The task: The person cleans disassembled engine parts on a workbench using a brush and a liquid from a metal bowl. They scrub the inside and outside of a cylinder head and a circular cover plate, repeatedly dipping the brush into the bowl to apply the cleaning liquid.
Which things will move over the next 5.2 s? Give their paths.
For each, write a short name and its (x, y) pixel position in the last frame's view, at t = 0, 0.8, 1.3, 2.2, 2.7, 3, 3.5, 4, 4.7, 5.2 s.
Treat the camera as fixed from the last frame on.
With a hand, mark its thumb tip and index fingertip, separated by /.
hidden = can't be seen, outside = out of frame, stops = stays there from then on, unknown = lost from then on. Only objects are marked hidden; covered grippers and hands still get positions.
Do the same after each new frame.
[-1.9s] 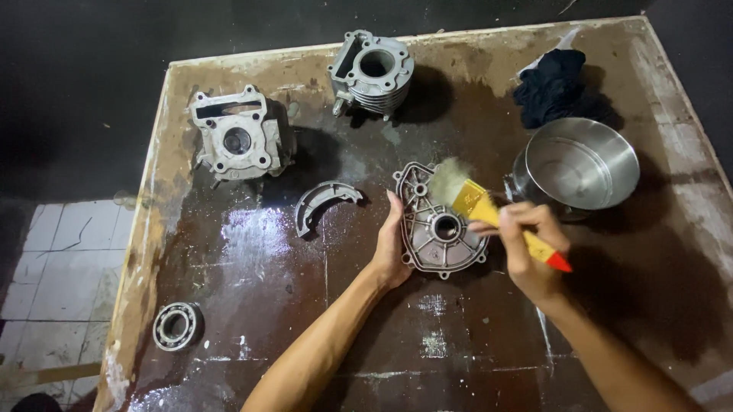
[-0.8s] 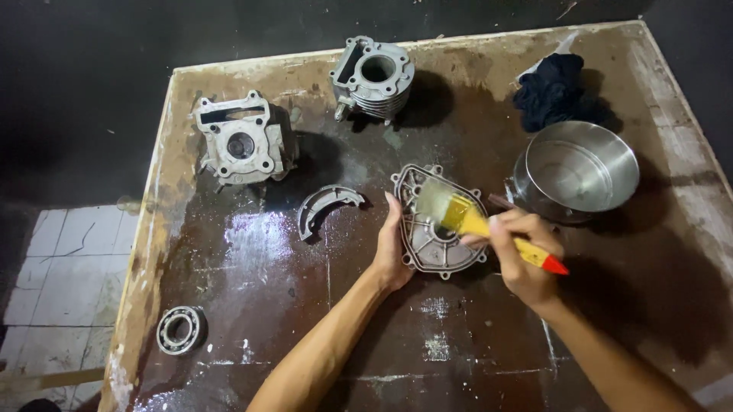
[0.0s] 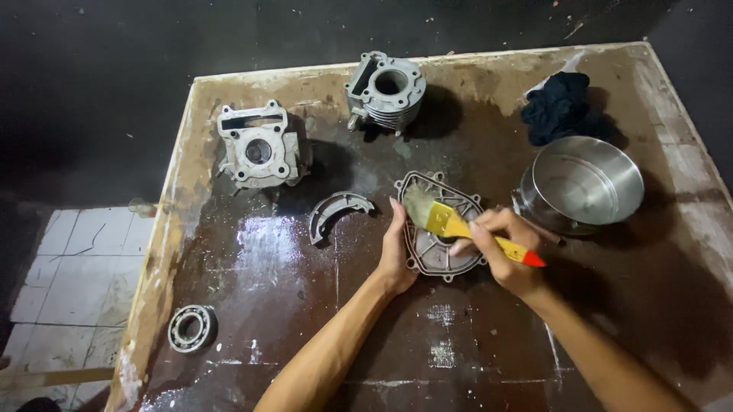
ribbed metal cover plate: (443, 228) (444, 229) (442, 229) (447, 236) (446, 234) (420, 207) (422, 209) (430, 212) (420, 203) (414, 205)
yellow paintbrush with red tip: (470, 231) (494, 220) (498, 219) (493, 216) (487, 221) (471, 250) (642, 163) (629, 152) (508, 211) (519, 214)
left hand: (390, 198)/(437, 201) (391, 199)/(440, 204) (392, 197)/(439, 202) (405, 200)/(443, 208) (396, 195)/(445, 202) (368, 195)/(425, 193) (392, 196)/(426, 209) (391, 195)/(428, 196) (376, 192)/(424, 186) (366, 195)/(412, 184)
right hand: (484, 224)/(489, 234) (503, 218)/(506, 225) (499, 222)/(503, 230) (509, 211)/(511, 218) (506, 214)/(508, 223) (477, 239)/(475, 243) (638, 137)/(642, 158) (640, 131)/(638, 145) (515, 206)/(515, 215) (526, 209)/(528, 221)

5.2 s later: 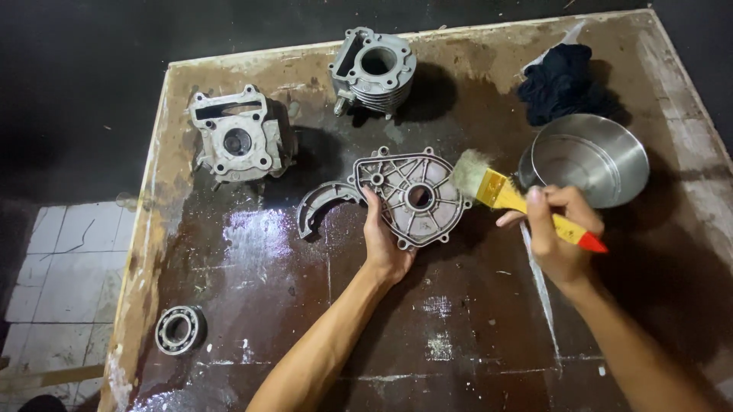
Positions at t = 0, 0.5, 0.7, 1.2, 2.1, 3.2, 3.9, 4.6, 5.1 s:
ribbed metal cover plate: (412, 196) (418, 199) (426, 204) (444, 214) (455, 230) (458, 230) (442, 214) (407, 193) (406, 197)
yellow paintbrush with red tip: (522, 204) (508, 227) (499, 227) (512, 212) (494, 237) (502, 244) (498, 234) (484, 245) (505, 221)
left hand: (362, 187)/(411, 174) (365, 188)/(419, 181) (380, 190)/(431, 185) (393, 191)/(444, 193) (407, 198)/(457, 209) (389, 191)/(453, 217) (391, 190)/(448, 197) (350, 191)/(403, 173) (354, 193)/(402, 174)
right hand: (529, 198)/(532, 211) (505, 224)/(506, 234) (516, 210)/(520, 219) (532, 202)/(534, 208) (504, 228)/(510, 238) (500, 233)/(504, 249) (510, 218)/(510, 230) (478, 241)/(483, 250) (522, 205)/(524, 216)

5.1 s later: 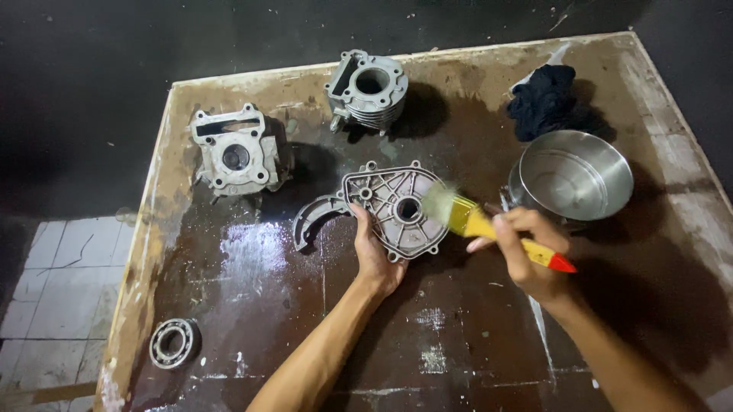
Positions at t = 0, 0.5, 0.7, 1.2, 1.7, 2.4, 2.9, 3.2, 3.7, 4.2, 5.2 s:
ribbed metal cover plate: (401, 208) (405, 207) (408, 209) (429, 220) (435, 228) (436, 227) (439, 231) (439, 228) (449, 242) (447, 236) (429, 224)
yellow paintbrush with red tip: (495, 231) (506, 223) (504, 232) (476, 252) (489, 235) (489, 244) (477, 241) (481, 238) (474, 245) (473, 244) (485, 242)
left hand: (350, 204)/(397, 186) (353, 202)/(402, 188) (356, 203)/(405, 193) (375, 204)/(428, 204) (388, 207)/(438, 210) (385, 206)/(442, 216) (387, 205)/(445, 211) (387, 204)/(444, 213) (406, 211)/(449, 224) (395, 207)/(443, 213) (369, 200)/(433, 205)
right hand: (511, 216)/(513, 226) (511, 213)/(514, 225) (503, 227)/(507, 240) (480, 245)/(488, 255) (508, 217)/(514, 229) (485, 247)/(488, 257) (485, 241)/(488, 246) (488, 236)/(493, 245) (491, 241)/(499, 248) (487, 237)/(492, 245) (481, 236)/(484, 246)

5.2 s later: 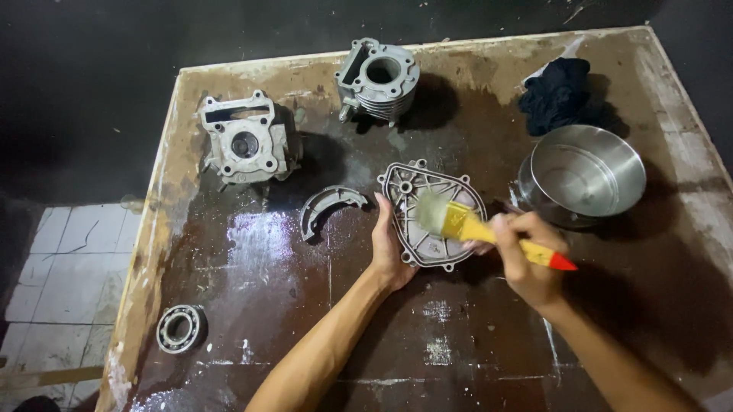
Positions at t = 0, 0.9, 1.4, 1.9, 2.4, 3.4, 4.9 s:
ribbed metal cover plate: (434, 216) (444, 224) (439, 218) (434, 219) (436, 226) (440, 244) (456, 257)
yellow paintbrush with red tip: (491, 235) (512, 216) (494, 210) (489, 211) (487, 205) (501, 236) (515, 231)
left hand: (374, 191)/(438, 198) (387, 194)/(439, 197) (378, 194)/(434, 193) (378, 195)/(434, 194) (381, 198)/(433, 193) (383, 212)/(439, 210) (407, 216)/(461, 233)
right hand: (487, 228)/(490, 239) (522, 206)/(518, 217) (500, 198)/(497, 214) (499, 196)/(500, 209) (505, 183)/(504, 195) (482, 226)/(470, 206) (490, 215)/(474, 196)

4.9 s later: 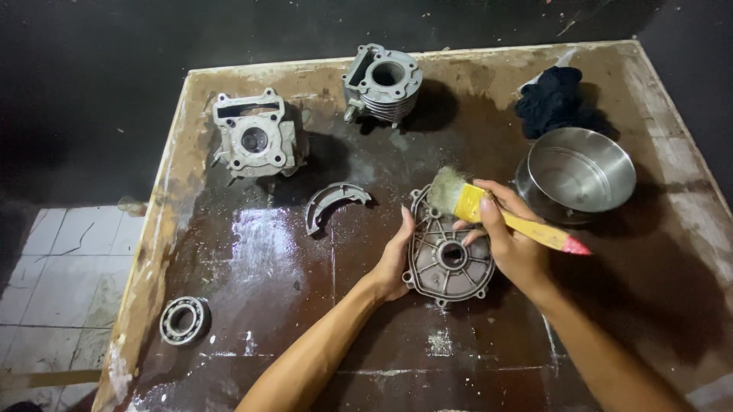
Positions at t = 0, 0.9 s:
ribbed metal cover plate: (449, 247) (424, 228)
yellow paintbrush with red tip: (504, 219) (610, 139)
left hand: (404, 208)/(454, 226) (376, 197)/(419, 199)
right hand: (481, 204)/(466, 188) (586, 133)/(572, 131)

